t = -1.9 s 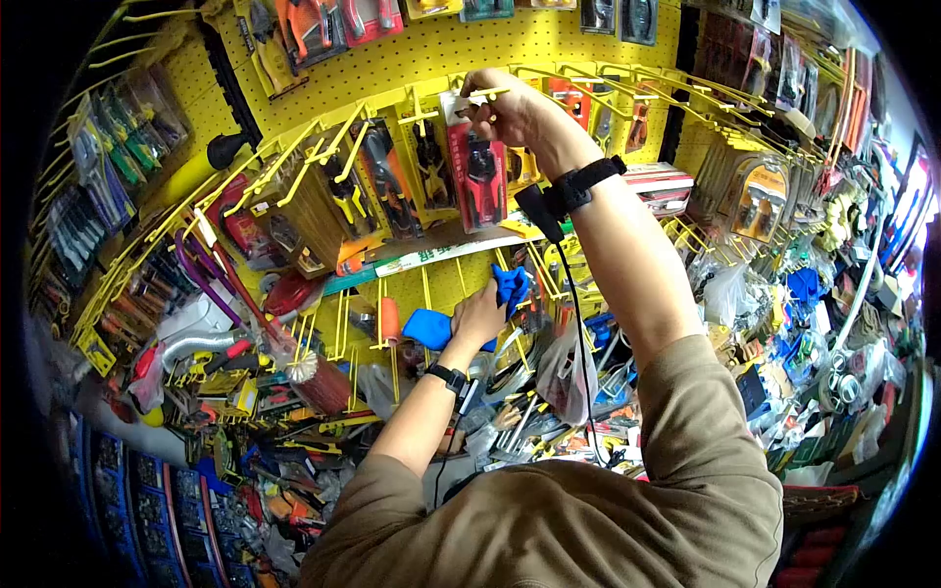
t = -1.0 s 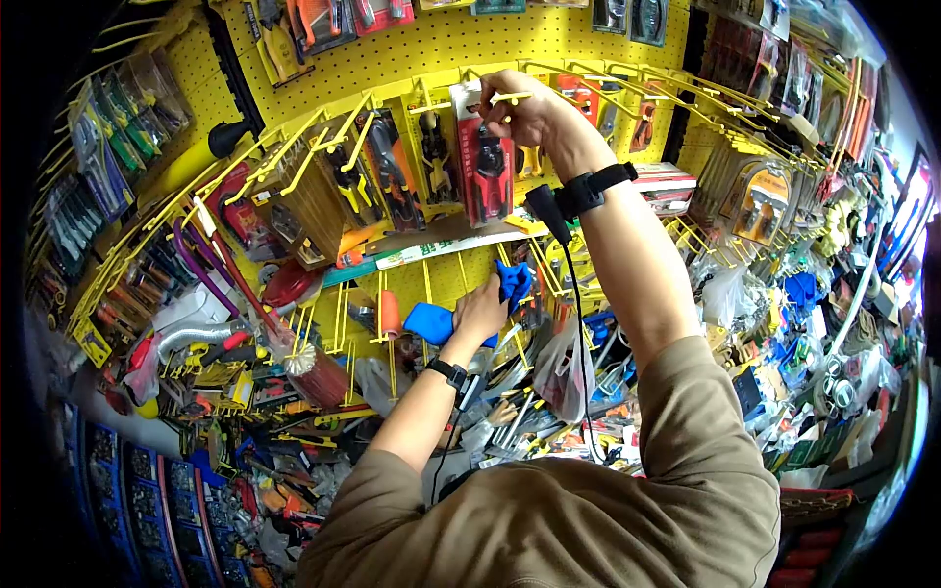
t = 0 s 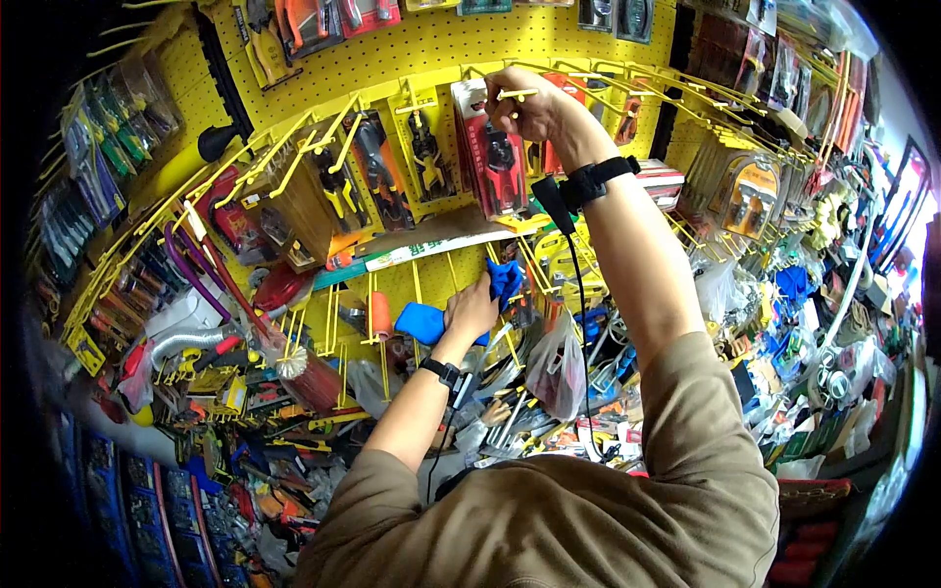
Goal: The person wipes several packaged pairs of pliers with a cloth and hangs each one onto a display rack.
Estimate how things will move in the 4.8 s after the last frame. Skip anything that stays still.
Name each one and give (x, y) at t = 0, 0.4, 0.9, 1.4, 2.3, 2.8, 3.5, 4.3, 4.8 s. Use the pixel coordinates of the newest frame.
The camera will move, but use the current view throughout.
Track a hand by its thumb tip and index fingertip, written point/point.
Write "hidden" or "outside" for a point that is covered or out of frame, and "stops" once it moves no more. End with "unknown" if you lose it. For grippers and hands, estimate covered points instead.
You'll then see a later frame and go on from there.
blue cloth: (470, 303) (470, 302) (469, 303) (477, 315) (571, 408) (546, 448) (682, 519) (634, 532) (637, 526)
pliers in red and white package: (493, 151) (478, 154) (477, 154) (477, 170) stops
left hand: (496, 294)/(485, 277) (496, 295)/(485, 277) (496, 294)/(485, 277) (479, 310)/(476, 294) (512, 384)/(526, 371) (517, 405)/(523, 390) (578, 451)/(577, 449) (557, 476)/(554, 473) (559, 479)/(556, 477)
right hand: (487, 82)/(483, 92) (476, 79)/(482, 91) (470, 81)/(467, 95) (573, 284)/(566, 286) (613, 379)/(589, 378) (532, 436)/(534, 410) (672, 514)/(694, 500) (632, 530)/(638, 527) (636, 525)/(639, 522)

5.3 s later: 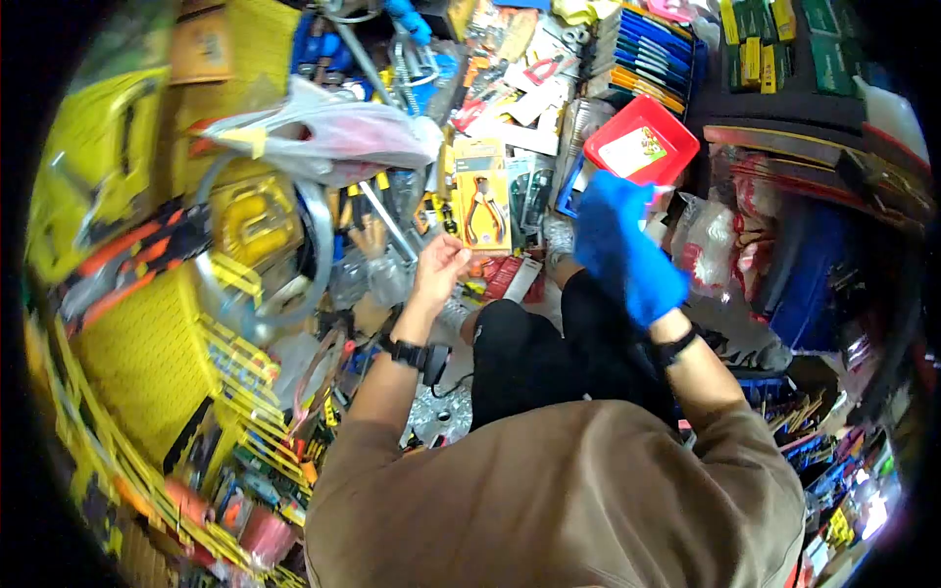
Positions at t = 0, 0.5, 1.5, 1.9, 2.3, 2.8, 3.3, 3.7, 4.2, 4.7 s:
blue cloth: (623, 247) outside outside outside hidden outside outside outside outside outside
small pliers in orange package: (481, 198) (289, 559) outside outside outside outside outside outside outside outside
left hand: (467, 247)/(463, 243) (371, 565)/(360, 559) outside outside outside outside outside outside/(219, 583) outside (222, 585)/(220, 576)
right hand: (603, 221)/(587, 199) outside/(286, 577) unknown

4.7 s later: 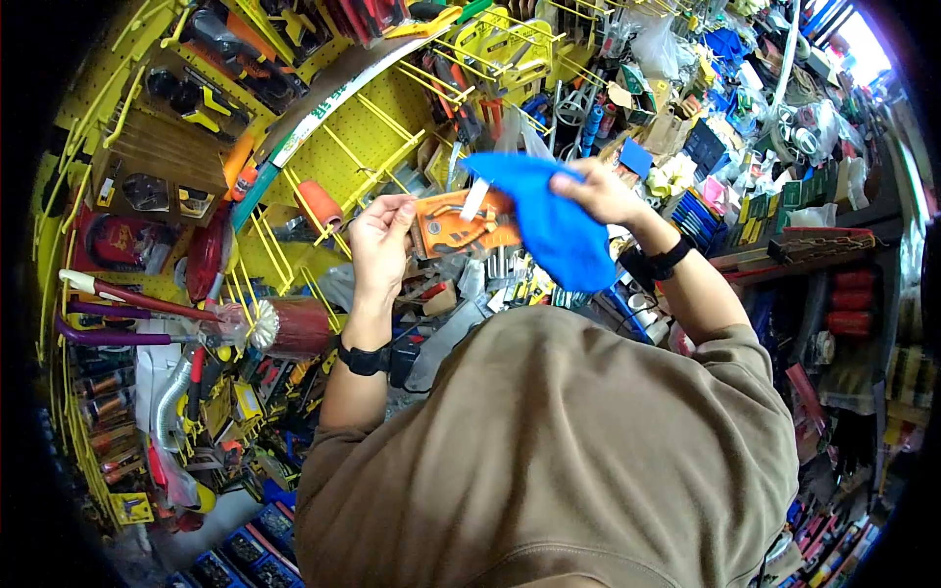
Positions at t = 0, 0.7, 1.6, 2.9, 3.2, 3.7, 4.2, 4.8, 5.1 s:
blue cloth: (547, 218) (544, 118) (477, 190) (582, 247) (612, 227) (533, 78) (513, 86) stops
small pliers in orange package: (470, 220) (506, 133) (483, 141) (542, 147) (612, 120) (736, 28) outside outside outside
left hand: (411, 200)/(416, 198) (523, 171)/(478, 111) (501, 168)/(533, 148) (551, 142)/(539, 131) (623, 230)/(607, 177) (503, 95)/(499, 66) (480, 101)/(485, 73) stops
right hand: (549, 181)/(540, 190) (525, 132)/(512, 145) (503, 244)/(481, 217) (575, 181)/(567, 171) (628, 151)/(612, 130) (750, 61)/(752, 38) outside outside outside

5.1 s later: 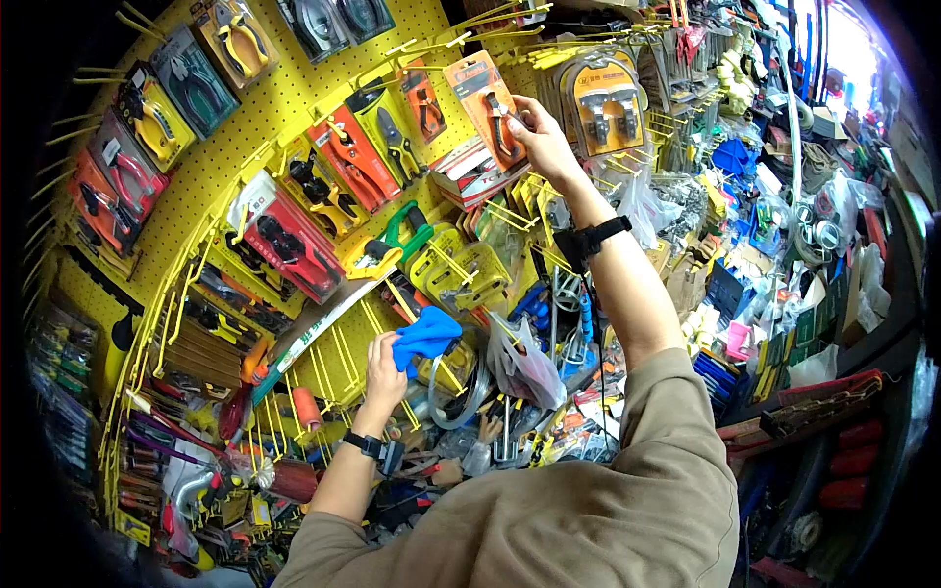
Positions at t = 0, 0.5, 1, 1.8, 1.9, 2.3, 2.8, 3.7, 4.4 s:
blue cloth: (426, 337) (425, 337) (411, 379) (423, 475) (422, 474) (439, 465) (416, 349) (429, 336) (432, 332)
small pliers in orange package: (488, 110) (484, 103) (466, 287) (445, 409) (445, 409) (457, 394) (521, 174) (478, 100) (469, 94)
left hand: (401, 353)/(397, 333) (402, 352)/(398, 335) (397, 385)/(387, 369) (395, 467)/(403, 446) (399, 469)/(404, 448) (419, 462)/(421, 442) (410, 353)/(399, 327) (416, 345)/(406, 333) (418, 342)/(408, 331)
right hand: (506, 118)/(507, 98) (486, 123)/(496, 86) (482, 329)/(490, 257) (457, 450)/(453, 388) (457, 451)/(453, 386) (463, 431)/(439, 364) (517, 220)/(522, 124) (463, 121)/(484, 53) (459, 115)/(473, 58)

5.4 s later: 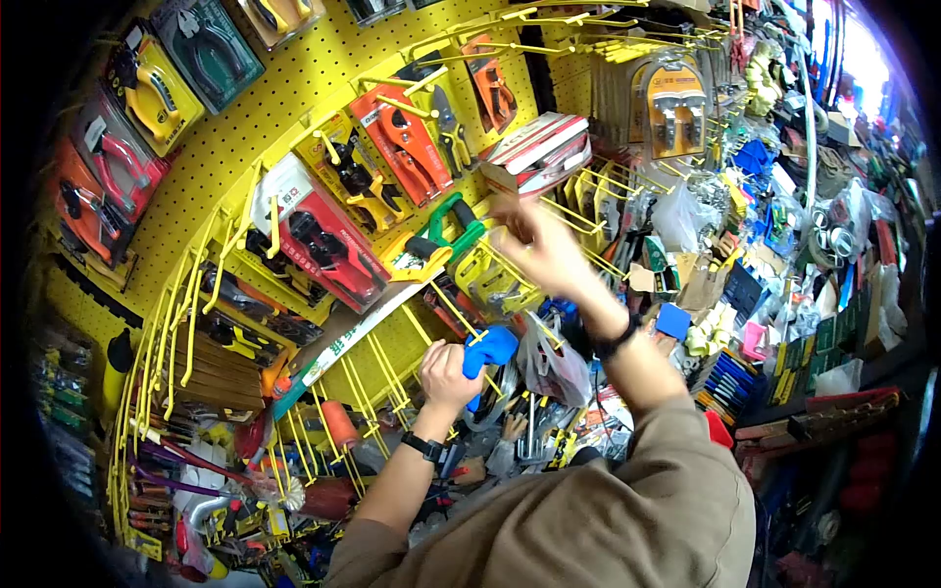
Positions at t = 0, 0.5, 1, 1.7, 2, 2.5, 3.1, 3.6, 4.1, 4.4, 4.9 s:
blue cloth: (490, 351) (498, 428) (576, 456) (620, 504) (620, 522) (682, 491) (672, 490) (665, 475) (592, 476) (564, 470) (552, 467)
pliers in green and white package: hidden hidden hidden (599, 455) (599, 455) (599, 455) (596, 461) (598, 468) (589, 454) (547, 461) (469, 455)
left hand: (479, 356)/(466, 350) (481, 437)/(486, 410) (537, 440)/(548, 427) (622, 462)/(607, 474) (626, 449)/(619, 468) (600, 461)/(588, 462) (594, 467)/(589, 463) (596, 472)/(592, 472) (575, 481)/(581, 472) (527, 499)/(531, 482) (457, 499)/(454, 478)
right hand: (494, 236)/(496, 208) (513, 420)/(518, 371) (606, 447)/(612, 424) (629, 501)/(606, 493) (639, 517)/(623, 512) (695, 484)/(683, 478) (688, 486)/(677, 480) (685, 485)/(676, 476) (585, 478)/(593, 465) (564, 436)/(563, 441) (565, 443)/(552, 439)

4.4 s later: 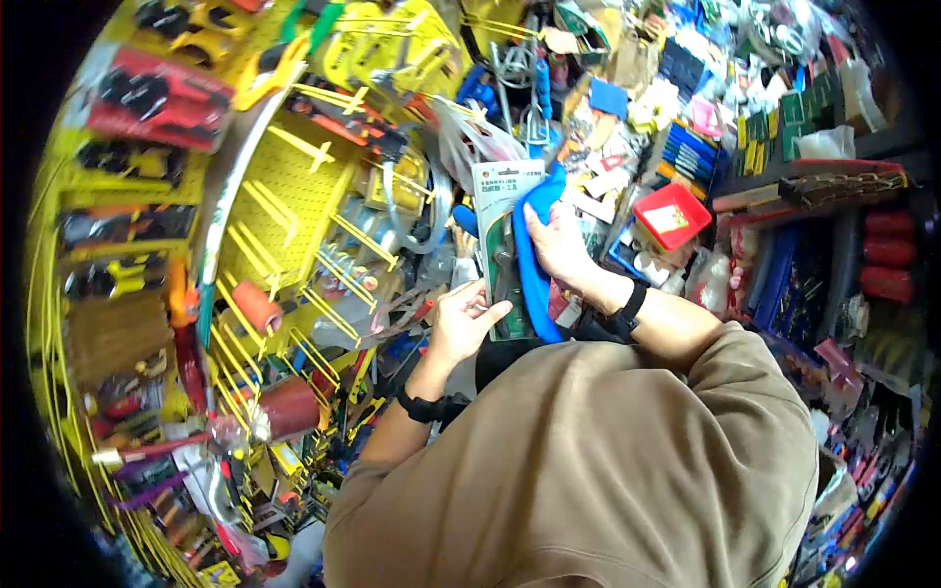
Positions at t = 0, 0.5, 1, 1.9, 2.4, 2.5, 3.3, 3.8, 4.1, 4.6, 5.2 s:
blue cloth: (535, 250) (514, 236) (540, 280) (340, 297) (403, 250) (418, 241) (434, 218) (517, 96) (390, 135) (537, 16) (534, 124)
pliers in green and white package: (509, 247) (397, 262) (526, 171) (371, 148) (354, 184) (360, 146) (465, 17) (341, 155) (404, 62) (496, 169) (549, 168)
left hand: (502, 306)/(499, 281) (404, 332)/(389, 304) (535, 303)/(543, 283) (380, 311)/(353, 269) (330, 295)/(383, 232) (362, 269)/(385, 221) (341, 297)/(354, 231) (371, 256)/(356, 208) (459, 254)/(417, 192) (495, 275)/(472, 203) (496, 276)/(514, 213)
right hand: (519, 202)/(520, 213) (521, 189)/(500, 193) (565, 165)/(475, 175) (364, 347)/(338, 286) (392, 230)/(419, 211) (399, 213)/(426, 206) (507, 108)/(527, 45) (624, 5)/(493, 4) (382, 154)/outside outside (605, 117)/(536, 122)

